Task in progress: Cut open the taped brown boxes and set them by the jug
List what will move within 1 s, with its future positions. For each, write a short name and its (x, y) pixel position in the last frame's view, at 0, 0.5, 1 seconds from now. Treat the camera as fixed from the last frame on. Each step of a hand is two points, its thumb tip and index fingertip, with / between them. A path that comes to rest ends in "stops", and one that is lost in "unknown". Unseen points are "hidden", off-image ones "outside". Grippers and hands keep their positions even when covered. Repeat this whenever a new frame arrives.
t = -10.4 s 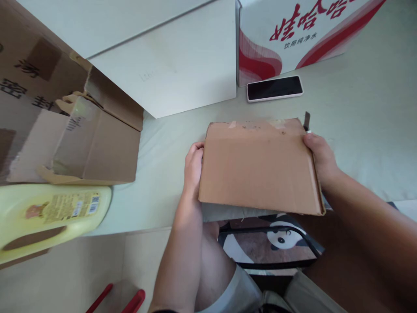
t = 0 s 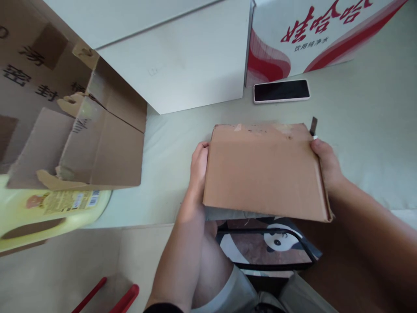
left hand: (210, 149)/(212, 149) (204, 154)/(215, 131) (212, 152)/(213, 145)

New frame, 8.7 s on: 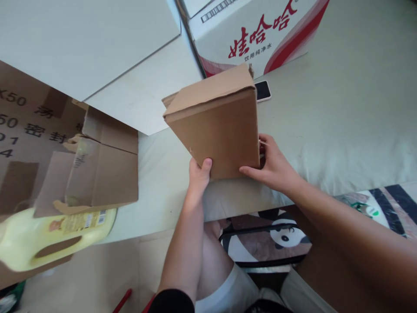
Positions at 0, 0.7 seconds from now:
taped brown cardboard box: (216, 123) (192, 117)
left hand: (205, 159)/(209, 148) (176, 153)/(190, 142)
right hand: (239, 169)/(249, 138) (261, 152)/(259, 143)

